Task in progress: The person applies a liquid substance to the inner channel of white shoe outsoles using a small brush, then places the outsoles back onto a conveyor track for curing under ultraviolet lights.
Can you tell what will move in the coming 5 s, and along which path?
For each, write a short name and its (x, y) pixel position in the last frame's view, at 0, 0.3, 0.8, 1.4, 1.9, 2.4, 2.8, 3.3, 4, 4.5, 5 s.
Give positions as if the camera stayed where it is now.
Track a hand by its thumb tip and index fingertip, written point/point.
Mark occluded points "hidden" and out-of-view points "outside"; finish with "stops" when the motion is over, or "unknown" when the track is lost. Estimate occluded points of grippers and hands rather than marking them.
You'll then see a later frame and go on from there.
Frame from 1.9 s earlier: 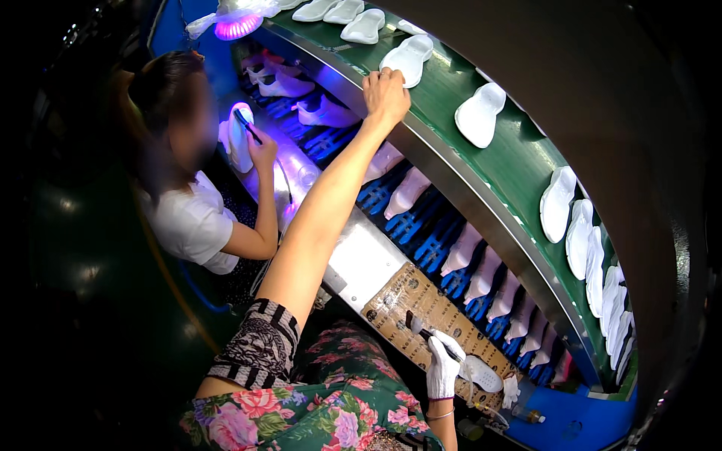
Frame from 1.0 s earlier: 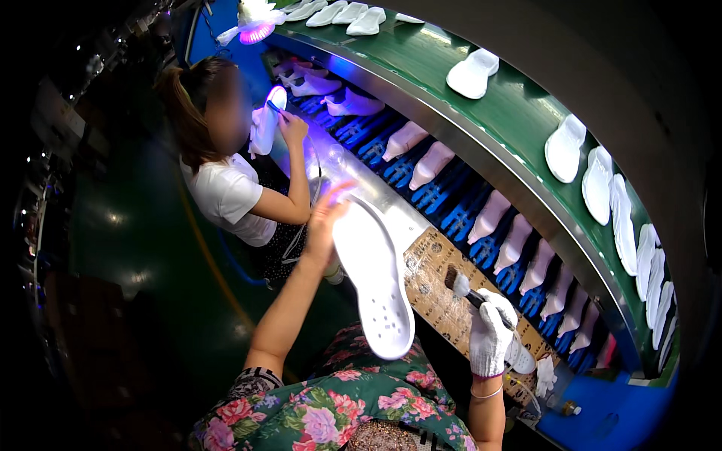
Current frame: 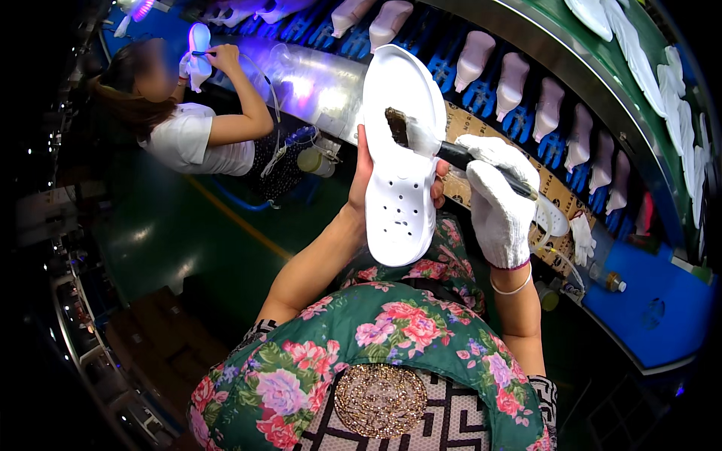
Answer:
white shoe outsole: (403, 158) (406, 159) (410, 146) (423, 150) (430, 151) (429, 148) (423, 149) (422, 145) (414, 140) (436, 158) (430, 156)
black-handled glue brush with feed tube: (449, 151) (466, 143) (489, 137) (520, 132) (545, 138) (549, 144) (534, 148) (513, 160) (463, 141) (460, 118) (419, 150)
left hand: (356, 127)/(443, 152) (361, 125)/(445, 155) (376, 114)/(450, 150) (372, 111)/(463, 123) (379, 113)/(470, 135) (377, 125)/(457, 142) (388, 135)/(449, 147) (380, 127)/(457, 145) (342, 118)/(451, 124) (396, 138)/(455, 142) (380, 147)/(448, 150)
right hand: (476, 170)/(474, 143) (500, 162)/(488, 131) (520, 159)/(513, 125) (550, 157)/(538, 125) (571, 165)/(560, 134) (574, 172)/(565, 140) (557, 169)/(549, 140) (534, 182)/(531, 155) (479, 170)/(486, 156) (457, 165)/(453, 137) (421, 200)/(419, 169)

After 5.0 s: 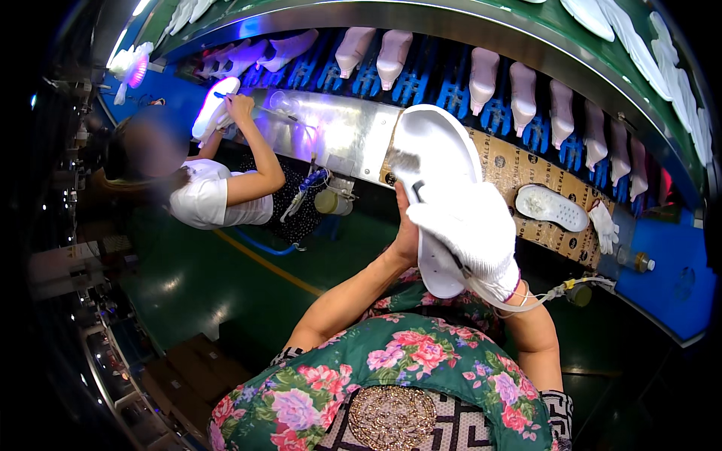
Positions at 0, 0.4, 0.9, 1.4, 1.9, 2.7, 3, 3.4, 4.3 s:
white shoe outsole: (438, 186) (414, 181) (388, 169) (371, 152) (369, 146) (410, 149) (432, 166) (432, 181) (419, 171)
black-handled glue brush with feed tube: (420, 189) (404, 206) (414, 209) (398, 216) (396, 233) (391, 253) (392, 246) (392, 242) (450, 170)
left hand: (388, 185)/(454, 176) (367, 176)/(432, 165) (331, 169)/(425, 164) (322, 155)/(415, 153) (317, 142)/(407, 139) (357, 121)/(436, 142) (409, 127)/(448, 162) (450, 145)/(442, 171) (401, 156)/(435, 153)
right hand: (430, 237)/(422, 209) (419, 240)/(409, 222) (431, 236)/(422, 223) (413, 244)/(400, 233) (414, 256)/(406, 249) (408, 274)/(400, 262) (403, 272)/(393, 263) (405, 270)/(393, 258) (460, 188)/(462, 176)

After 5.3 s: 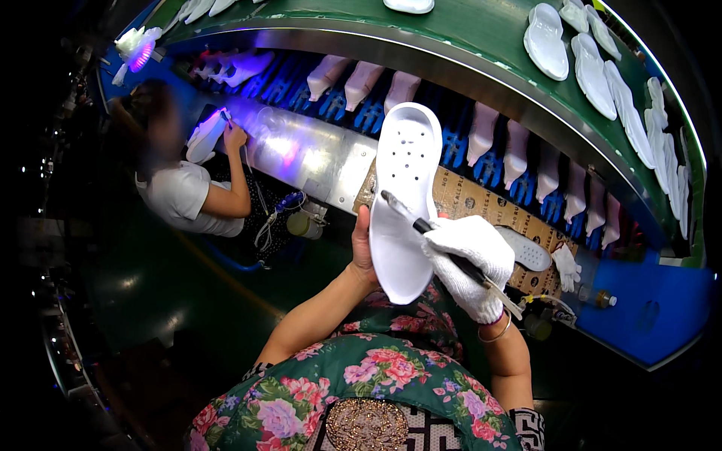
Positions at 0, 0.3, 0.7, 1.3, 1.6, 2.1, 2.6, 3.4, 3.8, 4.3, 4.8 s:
white shoe outsole: (404, 203) (417, 207) (415, 210) (407, 176) (403, 168) (392, 152) (378, 149) (405, 147) (422, 161) (429, 184) (421, 183)
black-handled glue brush with feed tube: (421, 224) (442, 181) (422, 202) (406, 204) (412, 194) (378, 215) (388, 213) (372, 220) (376, 224) (373, 231) (359, 239)
left hand: (357, 204)/(423, 192) (373, 208)/(427, 201) (377, 214)/(425, 209) (356, 180)/(422, 173) (350, 171)/(422, 162) (335, 159)/(414, 146) (327, 148)/(405, 141) (343, 127)/(419, 146) (362, 130)/(432, 166) (384, 148)/(435, 170) (387, 153)/(425, 167)
right hand: (432, 251)/(432, 238) (447, 221)/(446, 201) (431, 237)/(433, 217) (415, 237)/(413, 222) (413, 228)/(416, 214) (391, 241)/(387, 231) (391, 239)/(392, 228) (380, 248)/(375, 235) (384, 250)/(382, 237) (382, 265)/(371, 253) (371, 273)/(359, 259)

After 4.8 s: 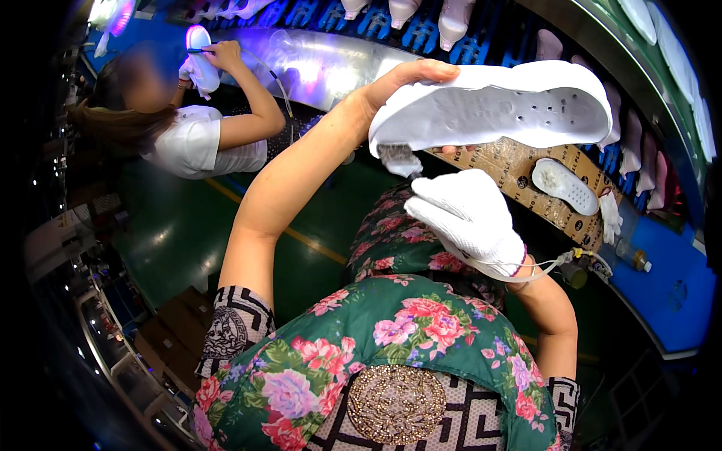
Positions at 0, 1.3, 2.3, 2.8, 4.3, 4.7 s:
white shoe outsole: (491, 109) (422, 60) (405, 70) outside outside outside
white shoe outsole: hidden hidden hidden hidden outside (276, 70)
black-handled glue brush with feed tube: (415, 176) (411, 179) (413, 219) (493, 156) (424, 148) (485, 120)
left hand: (452, 68)/(490, 89) (354, 46)/(452, 58) (340, 66)/(431, 66) outside outside (180, 87)/(189, 68)
right hand: (429, 217)/(417, 202) (431, 191)/(431, 173) (437, 219)/(435, 204) (506, 167)/(506, 153) (433, 153)/(433, 143) (493, 135)/(494, 119)

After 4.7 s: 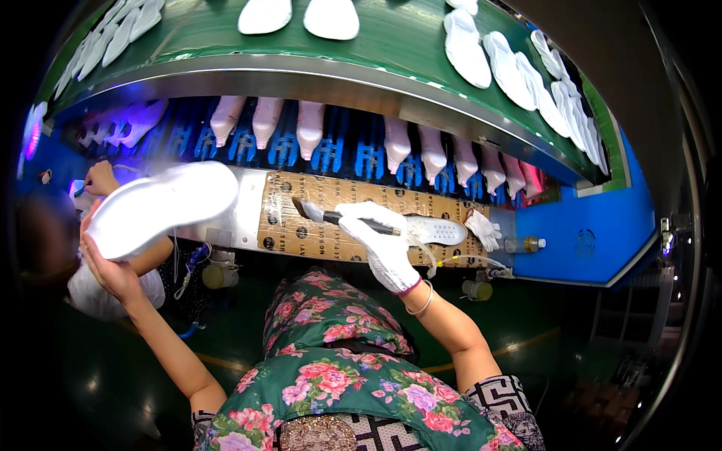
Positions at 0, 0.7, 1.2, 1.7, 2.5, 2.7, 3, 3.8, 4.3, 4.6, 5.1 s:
white shoe outsole: (161, 209) (314, 275) (319, 251) (317, 260) (270, 242) (257, 233) (238, 224) (223, 213) (254, 208) (272, 216) (285, 231)
black-handled glue brush with feed tube: (333, 218) (320, 246) (329, 214) (322, 220) (291, 237) (273, 278) (268, 279) (270, 281) (266, 281) (263, 305) (261, 279)
left hand: (90, 231)/(93, 209) (256, 251)/(318, 246) (267, 234)/(322, 210) (267, 244)/(330, 220) (220, 235)/(278, 204) (208, 233)/(288, 213) (198, 231)/(282, 211) (176, 218)/(250, 189) (198, 183)/(281, 184) (229, 180)/(294, 195) (293, 189)/(303, 213)
right hand: (343, 227)/(340, 214) (338, 261)/(329, 242) (346, 244)/(339, 225) (337, 245)/(334, 233) (312, 268)/(300, 256) (301, 294)/(283, 286) (295, 301)/(278, 296) (292, 300)/(282, 297) (288, 303)/(272, 298) (286, 315)/(274, 307) (280, 303)/(268, 295)

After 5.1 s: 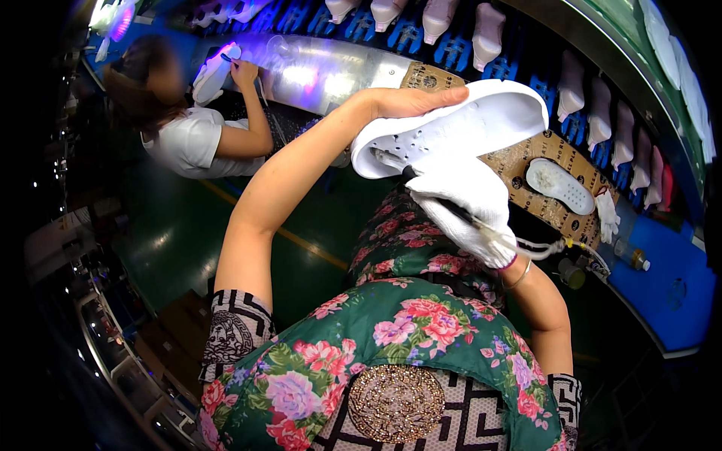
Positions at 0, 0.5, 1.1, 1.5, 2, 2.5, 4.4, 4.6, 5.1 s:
white shoe outsole: (451, 130) (433, 104) (425, 132) (413, 125) (445, 126) (450, 132) (402, 81) (406, 83) (426, 78)
black-handled glue brush with feed tube: (410, 173) (423, 169) (441, 150) (439, 139) (466, 89) (469, 108) (414, 147) (418, 169) (402, 162)
left hand: (471, 89)/(463, 119) (428, 52)/(461, 83) (402, 124)/(434, 121) (360, 134)/(428, 101) (396, 119)/(460, 107) (409, 133)/(461, 123) (349, 83)/(429, 71) (339, 71)/(437, 82) (340, 69)/(444, 99)
right hand: (419, 205)/(412, 193) (440, 184)/(439, 170) (452, 167)/(452, 158) (453, 166)/(452, 151) (476, 134)/(474, 114) (473, 143)/(479, 115) (424, 172)/(421, 158) (416, 186)/(412, 174) (412, 189)/(409, 175)

